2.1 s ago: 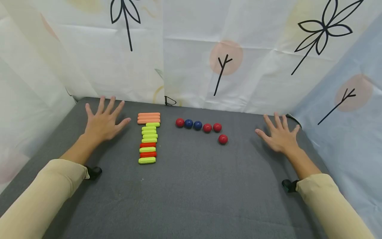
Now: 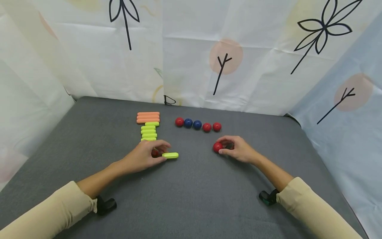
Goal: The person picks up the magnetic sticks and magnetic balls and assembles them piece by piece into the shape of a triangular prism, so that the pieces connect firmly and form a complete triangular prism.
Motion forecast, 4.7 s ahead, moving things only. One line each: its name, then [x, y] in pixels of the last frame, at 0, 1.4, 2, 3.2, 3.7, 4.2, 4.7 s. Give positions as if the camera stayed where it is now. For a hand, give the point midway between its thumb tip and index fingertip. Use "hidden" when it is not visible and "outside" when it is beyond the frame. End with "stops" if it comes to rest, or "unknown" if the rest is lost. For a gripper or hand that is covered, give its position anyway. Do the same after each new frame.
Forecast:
short yellow magnetic stick: [170, 155] [197, 150] [197, 150] [197, 150] [199, 148] [208, 146] [209, 148]
red magnetic ball: [218, 147] [209, 152] [209, 151] [209, 151] [210, 153] [214, 157] [215, 158]
red magnetic ball: [180, 122] [180, 122] [179, 123] [184, 148] [188, 143] [201, 137] [205, 138]
left hand: [166, 155] [183, 120] [180, 120] [185, 145] [176, 141] [151, 152] [150, 155]
right hand: [217, 148] [208, 152] [208, 152] [208, 152] [209, 154] [215, 158] [215, 160]

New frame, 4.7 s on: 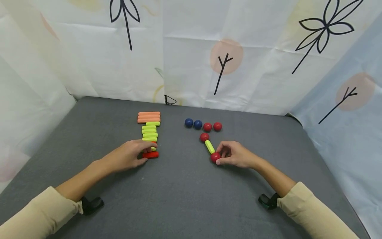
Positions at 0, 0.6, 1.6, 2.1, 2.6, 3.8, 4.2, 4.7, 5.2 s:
short red magnetic stick: [151, 155] [187, 158] [203, 159] stops
short yellow magnetic stick: [153, 149] [153, 149] [153, 149] [149, 149] [150, 151] [200, 145] stops
blue magnetic ball: [189, 123] [189, 123] [189, 123] [189, 123] [189, 123] [189, 123] [189, 123] [189, 123] [188, 135]
left hand: [151, 155] [186, 154] [191, 148] [148, 143] [150, 152] [200, 142] [195, 131] [188, 118] [188, 131]

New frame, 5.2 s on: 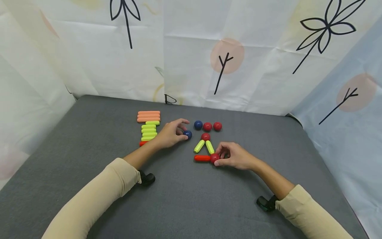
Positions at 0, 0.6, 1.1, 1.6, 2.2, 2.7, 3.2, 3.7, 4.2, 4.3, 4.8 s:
blue magnetic ball: [187, 135] [187, 152] [190, 158] stops
short red magnetic stick: [143, 143] [143, 143] [143, 143] [143, 143] [143, 143] [143, 143] [143, 143] [150, 144] [149, 147] [151, 146] [171, 144]
left hand: [188, 130] [187, 148] [191, 155] [190, 153] [190, 151] [190, 150] [183, 147] [150, 139] [147, 145] [148, 146] [171, 142]
right hand: [215, 161] [215, 161] [215, 160] [207, 139] [203, 139] [201, 139] [212, 151] [212, 156] stops

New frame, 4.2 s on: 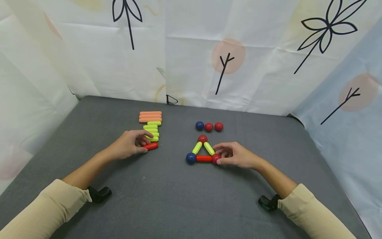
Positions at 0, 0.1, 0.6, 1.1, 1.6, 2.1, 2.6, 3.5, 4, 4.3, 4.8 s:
short red magnetic stick: [151, 147] [153, 146] [173, 144] [199, 131] [204, 131] stops
short yellow magnetic stick: [153, 139] [153, 139] [153, 139] [153, 139] [153, 139] [153, 139] [153, 139] [171, 143] [192, 151] stops
left hand: [148, 145] [150, 146] [172, 143] [198, 131] [203, 131] [173, 129] [153, 138] [170, 142] [192, 151] [192, 155] [191, 158]
right hand: [214, 156] [214, 156] [214, 156] [214, 156] [214, 156] [215, 156] [214, 156] [214, 156] [214, 156] [214, 156] [219, 132]

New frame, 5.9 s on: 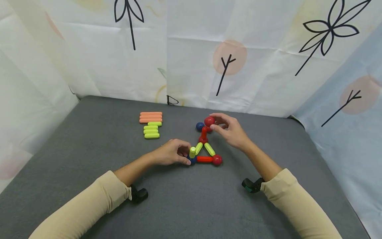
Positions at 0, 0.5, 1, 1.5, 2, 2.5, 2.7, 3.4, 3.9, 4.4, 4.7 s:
red magnetic ball: [209, 129] [209, 129] [212, 128] [212, 122] [214, 112] [195, 144] stops
left hand: [191, 160] [191, 160] [191, 160] [191, 160] [191, 161] [192, 159] [193, 159] [192, 159] [188, 156] [154, 118] [147, 117]
right hand: [210, 122] [207, 123] [209, 124] [211, 122] [213, 113] [195, 146] [194, 147] [216, 154] [216, 159] stops

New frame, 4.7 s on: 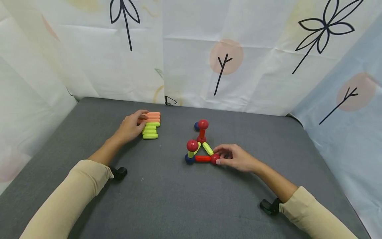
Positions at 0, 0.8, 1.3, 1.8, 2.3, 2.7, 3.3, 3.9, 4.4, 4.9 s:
long peach magnetic stick: [150, 121] [144, 115] [174, 129] [192, 133] [198, 136] stops
short yellow magnetic stick: [150, 136] [150, 136] [150, 136] [150, 136] [150, 136] [150, 136] [150, 136] [151, 139] [172, 136] [196, 130]
left hand: [145, 118] [141, 115] [175, 132] [190, 137] [195, 141] [190, 138] [151, 129] [149, 138] [169, 132] [192, 125]

